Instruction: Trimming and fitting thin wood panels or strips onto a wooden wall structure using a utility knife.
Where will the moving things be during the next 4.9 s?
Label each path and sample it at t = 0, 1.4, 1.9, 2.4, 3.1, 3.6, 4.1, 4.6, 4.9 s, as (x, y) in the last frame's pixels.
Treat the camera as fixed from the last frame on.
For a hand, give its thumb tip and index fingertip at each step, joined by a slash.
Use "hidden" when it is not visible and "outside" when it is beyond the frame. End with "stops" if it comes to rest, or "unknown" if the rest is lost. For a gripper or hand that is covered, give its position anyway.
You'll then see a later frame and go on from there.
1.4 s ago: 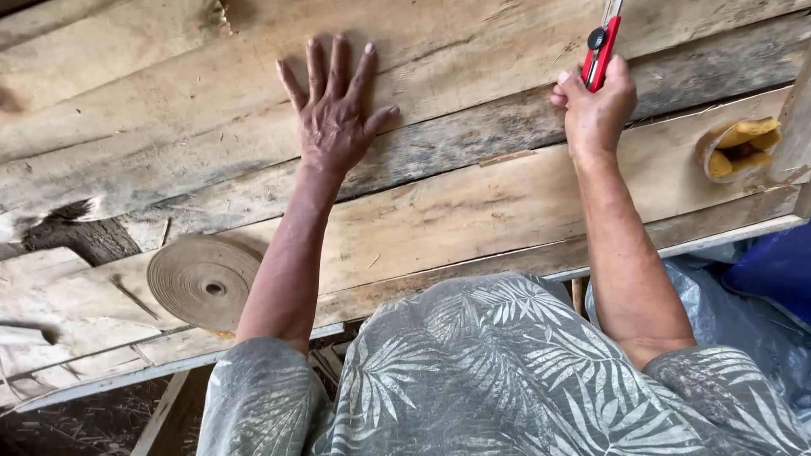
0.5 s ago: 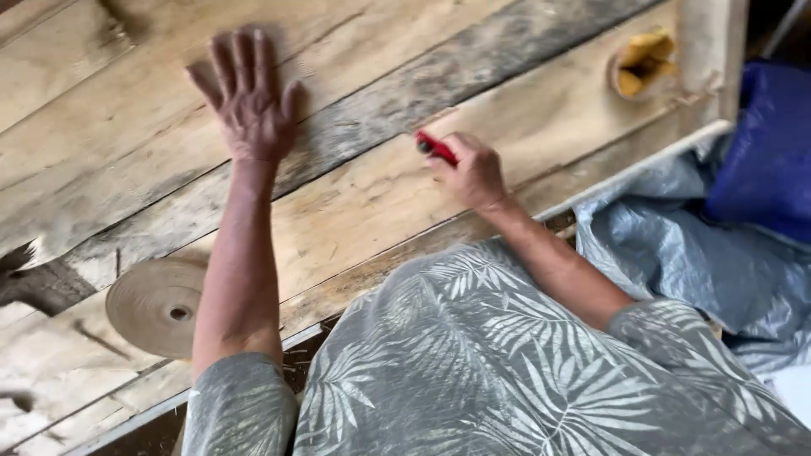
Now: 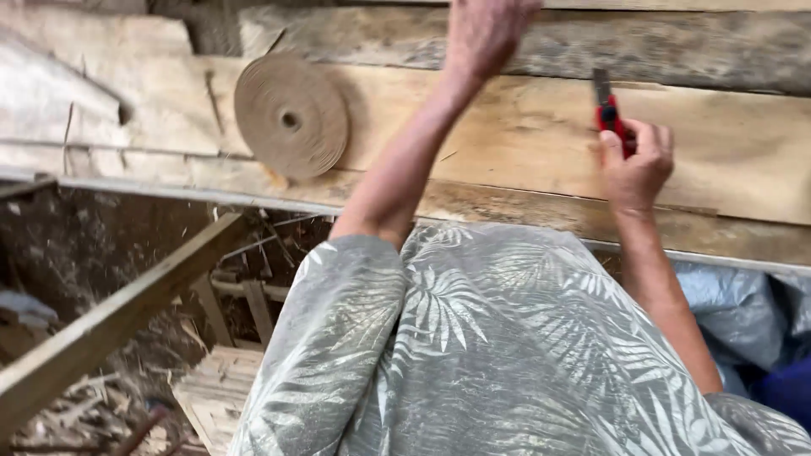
roll of brown paper tape: (290, 118) (334, 131) (361, 137) stops
short piece of brown tape: hidden hidden hidden hidden hidden (509, 82) (499, 84) (469, 104) (522, 135)
left hand: (516, 11)/(529, 14) (278, 77)/(292, 84) (310, 168)/(300, 140) (259, 107)/(263, 106) (498, 73)/(513, 69) (481, 96)/(481, 78) (465, 94)/(461, 96) (457, 107)/(455, 106) (458, 95)/(456, 94)
right hand: (610, 135)/(622, 124) (605, 128)/(622, 117) (605, 127)/(621, 116) (603, 126)/(618, 115) (489, 106)/(519, 55) (486, 91)/(499, 81) (508, 81)/(517, 61) (463, 102)/(471, 106) (477, 92)/(478, 100)

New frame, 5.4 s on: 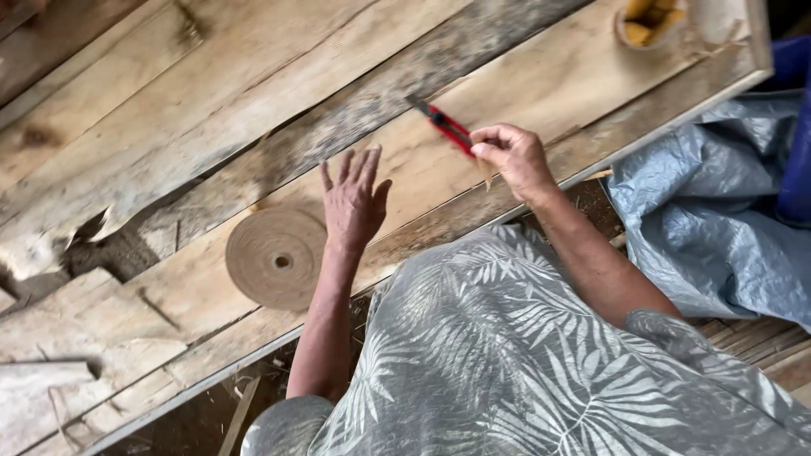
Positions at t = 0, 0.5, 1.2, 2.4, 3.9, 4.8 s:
short piece of brown tape: (485, 172) (656, 32) hidden hidden hidden outside
left hand: (389, 184)/(379, 145) (636, 62)/outside (627, 24)/outside (641, 21)/outside (646, 31)/outside (635, 31)/outside
right hand: (475, 147)/(473, 133) (660, 16)/(670, 6) outside (652, 17)/(673, 6) (679, 0)/outside outside

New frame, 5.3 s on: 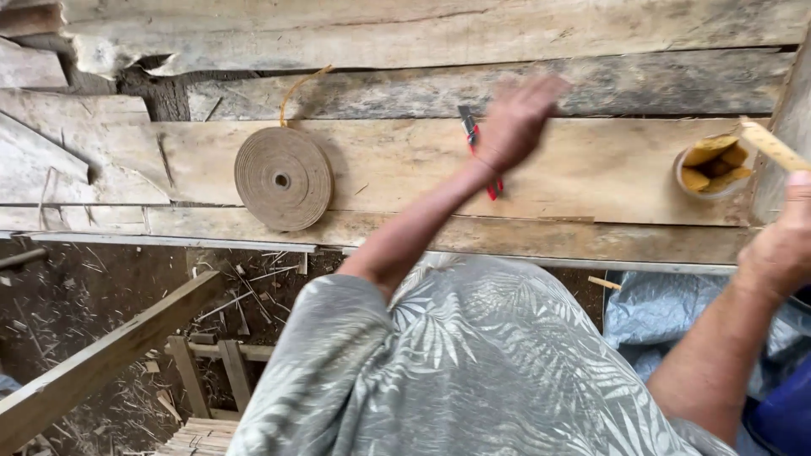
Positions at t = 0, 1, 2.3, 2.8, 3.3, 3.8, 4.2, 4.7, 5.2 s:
red utility knife: (478, 149) (478, 149) (478, 149) (478, 149) (478, 149) (478, 149) (478, 149) (472, 134) (494, 155)
short piece of brown tape: (666, 120) (467, 81) (448, 74) (460, 72) stops
left hand: (553, 112)/(569, 87) (434, 67)/(439, 45) (440, 60)/(429, 43) (442, 60)/(433, 45) (427, 56)/(430, 52) (423, 61)/(421, 36) (437, 59)/(414, 29) (421, 57)/(432, 27) (464, 91)/(465, 52)

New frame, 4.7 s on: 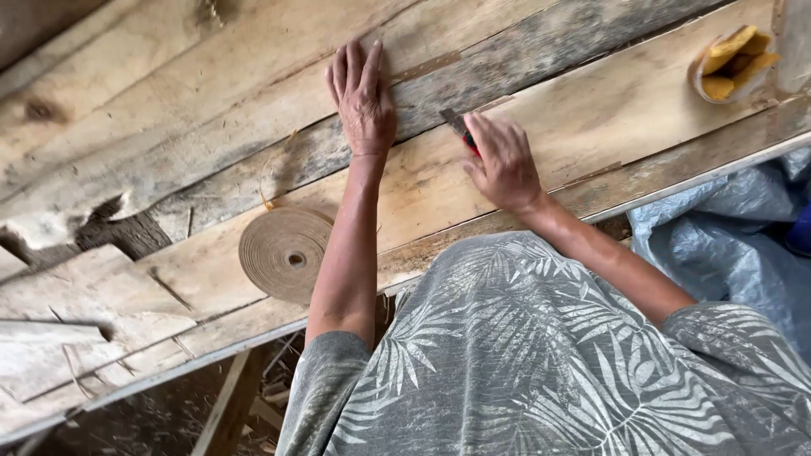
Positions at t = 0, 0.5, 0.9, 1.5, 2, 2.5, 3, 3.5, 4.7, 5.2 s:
red utility knife: (465, 134) (505, 145) (552, 148) (582, 188) (592, 179) (637, 189) (634, 193) (505, 204) (496, 195) (436, 227)
roll of brown paper tape: (294, 257) (294, 257) (294, 257) (294, 257) (294, 257) (294, 257) (294, 257) (294, 257) (296, 249) (306, 244)
left hand: (379, 78)/(378, 43) (440, 95)/(422, 52) (414, 131)/(380, 96) (451, 221)/(437, 193) (437, 236)/(414, 213) (435, 254)/(406, 239) (430, 261)/(402, 245) (422, 264)/(406, 247) (264, 272)/(246, 276) (252, 271)/(263, 278)
right hand: (458, 163)/(471, 115) (511, 167)/(514, 135) (548, 170)/(562, 136) (571, 202)/(590, 172) (582, 196)/(595, 182) (620, 200)/(628, 192) (617, 204)/(627, 196) (496, 216)/(512, 209) (489, 211)/(509, 206) (432, 241)/(444, 233)

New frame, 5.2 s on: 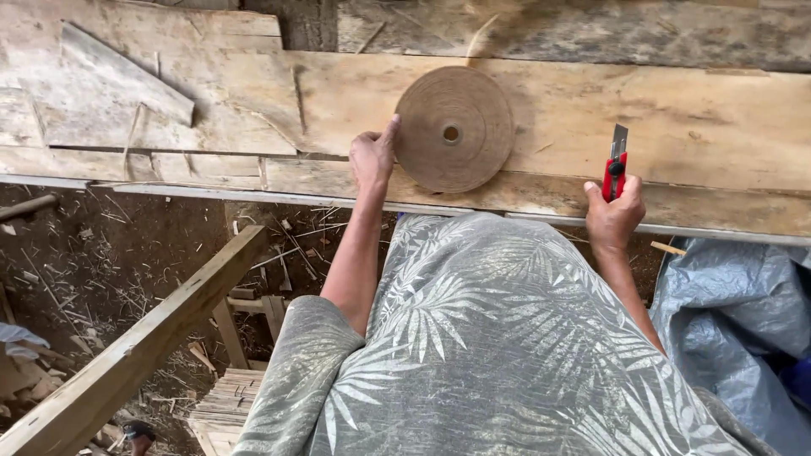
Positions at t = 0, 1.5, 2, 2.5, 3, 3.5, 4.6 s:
red utility knife: (616, 167) (765, 171) (766, 145) (729, 134) (652, 137) (562, 103) (339, 146)
roll of brown paper tape: (452, 130) (662, 148) (652, 135) (646, 84) (581, 89) (559, 93) (553, 106)
left hand: (402, 123)/(392, 142) (537, 203)/(532, 196) (456, 150)/(437, 114) (450, 156)/(429, 121) (376, 162)/(358, 134) (262, 151)/(241, 125) outside
right hand: (589, 185)/(612, 180) (722, 162)/(759, 159) (713, 150)/(745, 147) (698, 125)/(717, 126) (619, 124)/(641, 128) (525, 115)/(553, 105) (318, 146)/(328, 149)

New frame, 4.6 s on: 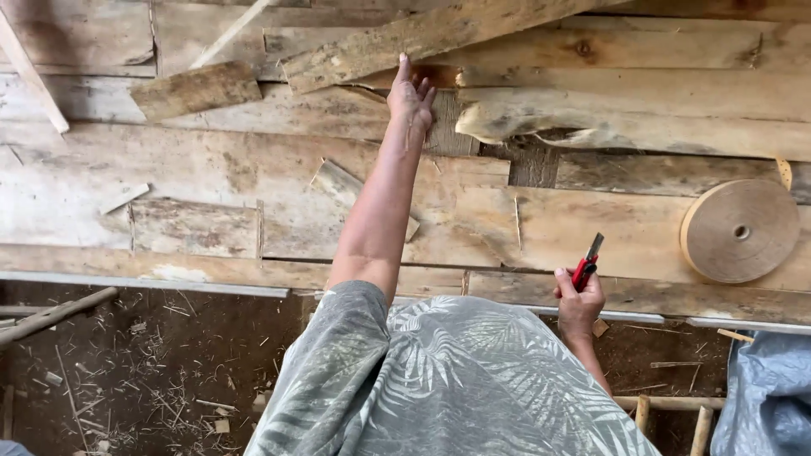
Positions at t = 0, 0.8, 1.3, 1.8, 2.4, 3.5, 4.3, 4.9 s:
red utility knife: (585, 267) (575, 194) (553, 188) (557, 186) (561, 191) (659, 120) (659, 114) (658, 112)
long wood veneer strip: (463, 25) (480, 17) (521, 48) (558, 33) (618, 7) (617, 99) (619, 86) (608, 89)
left hand: (404, 54)/(410, 65) (402, 24)/(408, 38) (418, 54)/(429, 56) unknown
right hand: (561, 267)/(567, 268) (550, 196)/(557, 196) (529, 185)/(538, 185) (533, 187)/(541, 188) (537, 193)/(545, 195) (642, 117)/(675, 107) (638, 119)/(679, 102) (637, 122)/(677, 107)

